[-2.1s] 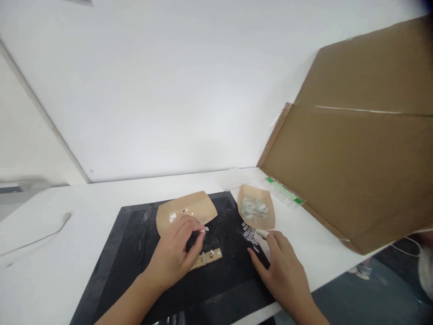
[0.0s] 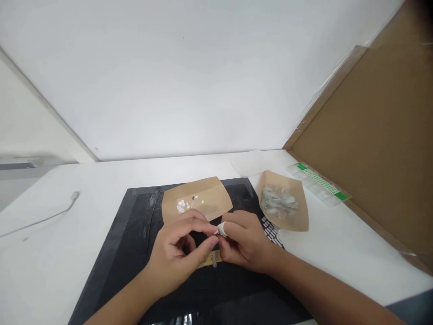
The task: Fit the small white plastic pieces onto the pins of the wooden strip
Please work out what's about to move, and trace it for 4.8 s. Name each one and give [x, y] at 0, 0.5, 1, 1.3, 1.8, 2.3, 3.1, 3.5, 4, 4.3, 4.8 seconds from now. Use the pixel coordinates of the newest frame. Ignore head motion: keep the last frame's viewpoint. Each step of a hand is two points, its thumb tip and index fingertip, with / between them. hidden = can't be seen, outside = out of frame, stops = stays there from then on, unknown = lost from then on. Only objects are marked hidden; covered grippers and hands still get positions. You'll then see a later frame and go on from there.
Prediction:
left hand: [214, 237]/[218, 233] [212, 237]/[217, 239] [212, 233]/[217, 238] [210, 232]/[217, 231] [207, 232]/[213, 232] [207, 232]/[213, 234] [206, 234]/[210, 239] [207, 235]/[211, 240] [210, 235]/[213, 237] [209, 236]/[214, 232] [210, 237]/[212, 245]
right hand: [220, 234]/[231, 247] [220, 236]/[231, 250] [220, 231]/[232, 246] [218, 230]/[229, 244] [217, 230]/[224, 242] [218, 230]/[225, 242] [217, 234]/[225, 246] [218, 237]/[227, 247] [219, 236]/[232, 246] [219, 234]/[234, 243] [216, 242]/[230, 252]

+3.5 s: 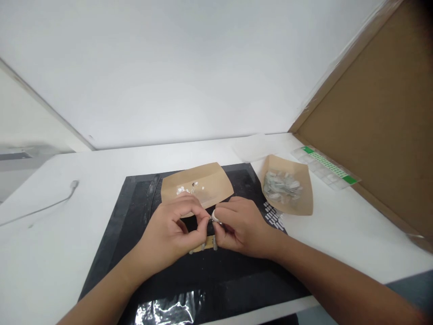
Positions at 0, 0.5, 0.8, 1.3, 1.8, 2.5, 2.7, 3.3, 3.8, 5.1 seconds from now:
small white plastic piece: [211, 218] [211, 217] [213, 217] [214, 224] [213, 226] [212, 213] [212, 213] [211, 213] [211, 214] [220, 230]
left hand: [206, 221]/[210, 225] [208, 221]/[212, 222] [207, 221]/[213, 218] [209, 223]/[210, 230] [208, 225]/[210, 227] [204, 217]/[213, 213] [205, 216]/[212, 214] [206, 217]/[211, 218] [208, 215]/[213, 216] [209, 229]/[222, 228]
right hand: [217, 222]/[227, 232] [218, 222]/[231, 231] [218, 220]/[234, 228] [216, 228]/[230, 237] [214, 229]/[225, 250] [215, 212]/[216, 234] [213, 213]/[220, 237] [210, 217]/[220, 239] [211, 213]/[219, 238] [217, 218]/[234, 240]

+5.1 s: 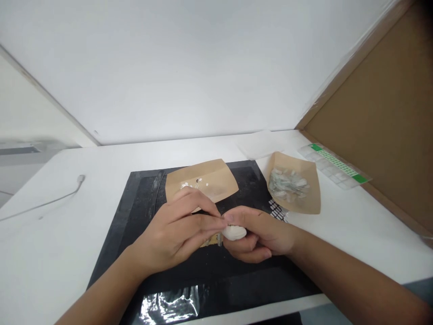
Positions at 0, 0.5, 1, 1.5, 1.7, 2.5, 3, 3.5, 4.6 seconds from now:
small white plastic piece: [227, 226] [233, 236] [233, 233] [220, 219] [221, 219] [221, 209] [220, 212] stops
left hand: [215, 225]/[229, 224] [222, 240]/[230, 237] [219, 236]/[228, 231] [214, 223]/[219, 222] [215, 223]/[220, 221] [213, 215]/[222, 208] [213, 215]/[222, 211] [213, 216]/[221, 213] [214, 214]/[220, 216]
right hand: [223, 214]/[240, 236] [229, 226]/[244, 246] [227, 224]/[243, 245] [222, 217]/[230, 238] [221, 217]/[229, 238] [223, 208]/[227, 227] [219, 210]/[229, 230] [220, 211]/[231, 230] [221, 212]/[229, 233]

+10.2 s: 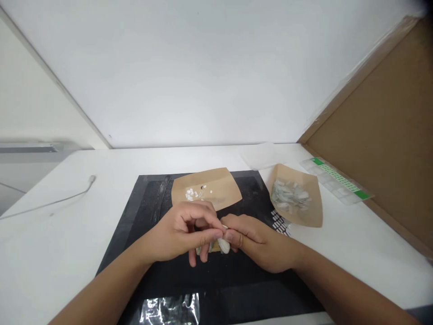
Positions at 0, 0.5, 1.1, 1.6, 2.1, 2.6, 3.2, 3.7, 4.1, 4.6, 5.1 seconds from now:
small white plastic piece: [224, 232] [226, 237] [224, 243] [228, 239] [223, 232] [225, 223] [225, 223] [223, 220] [223, 215] [220, 208] [222, 211]
left hand: [221, 235]/[225, 234] [221, 241]/[228, 237] [223, 249]/[223, 238] [225, 241]/[223, 229] [224, 234]/[220, 228] [220, 225]/[223, 223] [219, 223]/[221, 223] [218, 222]/[222, 220] [220, 219]/[223, 217] [218, 211]/[223, 210] [220, 211]/[223, 210]
right hand: [225, 234]/[229, 253] [226, 236]/[223, 258] [227, 234]/[234, 245] [230, 221]/[245, 227] [233, 220]/[246, 232] [226, 218]/[239, 232] [228, 232]/[238, 239] [226, 222]/[228, 231] [226, 216]/[235, 229] [226, 208]/[227, 218] [227, 212]/[230, 222]

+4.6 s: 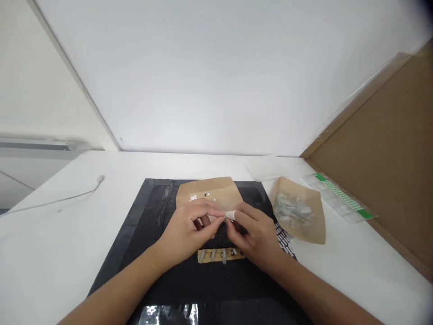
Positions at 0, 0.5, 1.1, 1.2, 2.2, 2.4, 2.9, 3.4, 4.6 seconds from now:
small white plastic piece: [225, 218] [227, 221] [228, 223] [229, 224] [224, 237] [224, 237] [225, 234] [227, 237] [229, 233]
left hand: [222, 220]/[227, 219] [225, 220]/[228, 219] [227, 226]/[234, 223] [227, 228]/[232, 228] [216, 240]/[220, 246] [217, 239]/[221, 246] [225, 239]/[226, 240] [227, 237]/[224, 243] [231, 232]/[227, 240]
right hand: [230, 218]/[230, 228] [231, 222]/[234, 231] [232, 224]/[243, 240] [232, 224]/[243, 242] [226, 235]/[237, 248] [225, 237]/[236, 248] [231, 230]/[242, 246] [230, 233]/[241, 249] [232, 230]/[244, 247]

